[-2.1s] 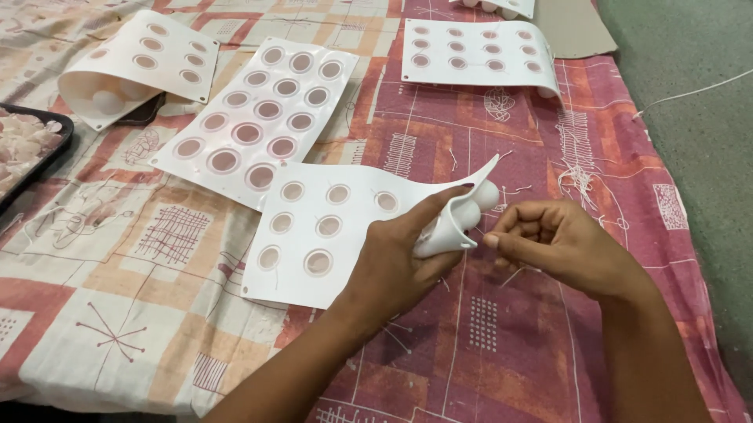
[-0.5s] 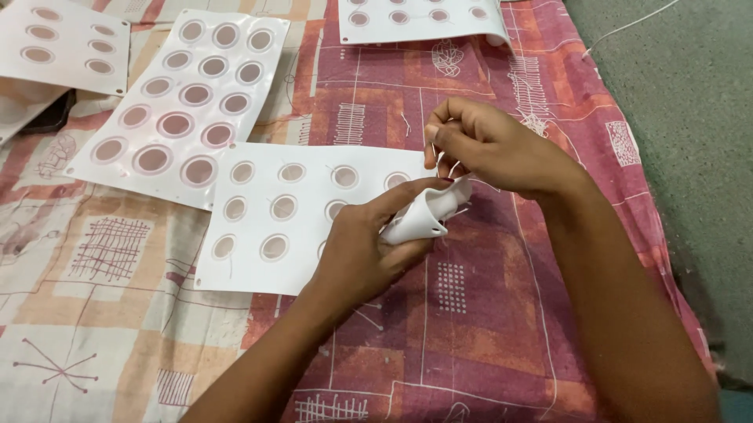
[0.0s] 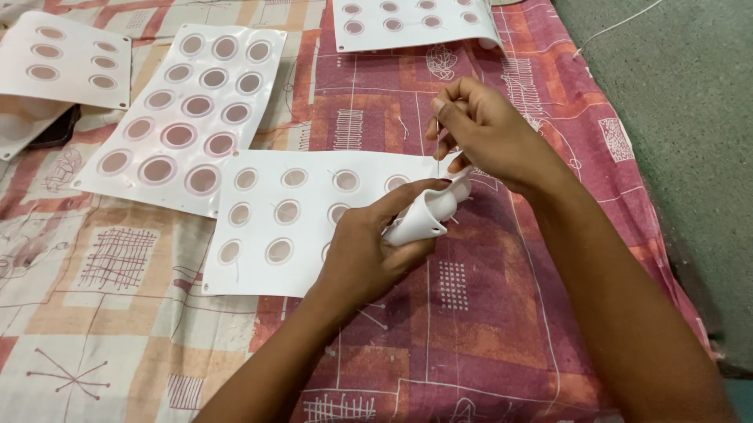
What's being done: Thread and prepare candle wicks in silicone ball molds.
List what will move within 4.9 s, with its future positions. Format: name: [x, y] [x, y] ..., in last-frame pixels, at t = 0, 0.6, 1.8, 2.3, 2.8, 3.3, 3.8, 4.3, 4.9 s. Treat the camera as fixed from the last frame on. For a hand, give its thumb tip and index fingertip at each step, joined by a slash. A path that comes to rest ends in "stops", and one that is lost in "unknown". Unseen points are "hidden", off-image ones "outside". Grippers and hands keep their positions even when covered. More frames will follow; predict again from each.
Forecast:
white silicone ball mold with wicks: [338, 215] [338, 214] [341, 208] [342, 209] [335, 211] [345, 201] [348, 209] [349, 209] [395, 100]
thin metal needle: [438, 150] [440, 152] [471, 138] hidden hidden hidden hidden hidden hidden
left hand: [434, 242]/[442, 182] [443, 241]/[439, 183] [449, 240]/[439, 195] [456, 221]/[435, 189] [426, 194]/[424, 199] [431, 187]/[435, 187] [208, 206]/[202, 207] [220, 174]/[233, 190] [252, 81]/[252, 78]
right hand: [434, 107]/[434, 118] [438, 108]/[438, 113] [480, 99]/[477, 103] [543, 67]/[535, 73] [450, 228]/[451, 199] [471, 222]/[469, 217] [518, 219]/[505, 223] [490, 206]/[481, 210] [552, 89]/[560, 93]

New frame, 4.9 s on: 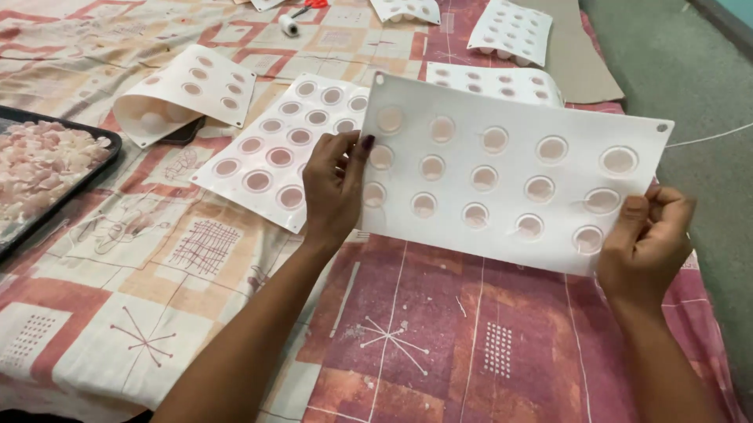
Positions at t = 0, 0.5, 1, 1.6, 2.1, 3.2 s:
white silicone ball mold with wicks: [484, 177] [483, 179] [473, 211] [492, 192] [476, 223] [544, 117]
pink-stained silicone ball mold: [299, 137] [299, 137] [299, 137] [299, 137] [299, 137] [322, 151]
left hand: [368, 141]/[367, 138] [353, 150]/[353, 150] [363, 154]/[366, 167] [354, 153]/[354, 155] [372, 166]/[369, 181] [300, 222]/[313, 191]
right hand: [637, 196]/[644, 200] [648, 222]/[656, 219] [632, 214]/[627, 216] [659, 218]/[669, 224] [637, 216]/[627, 221] [678, 319]/[648, 301]

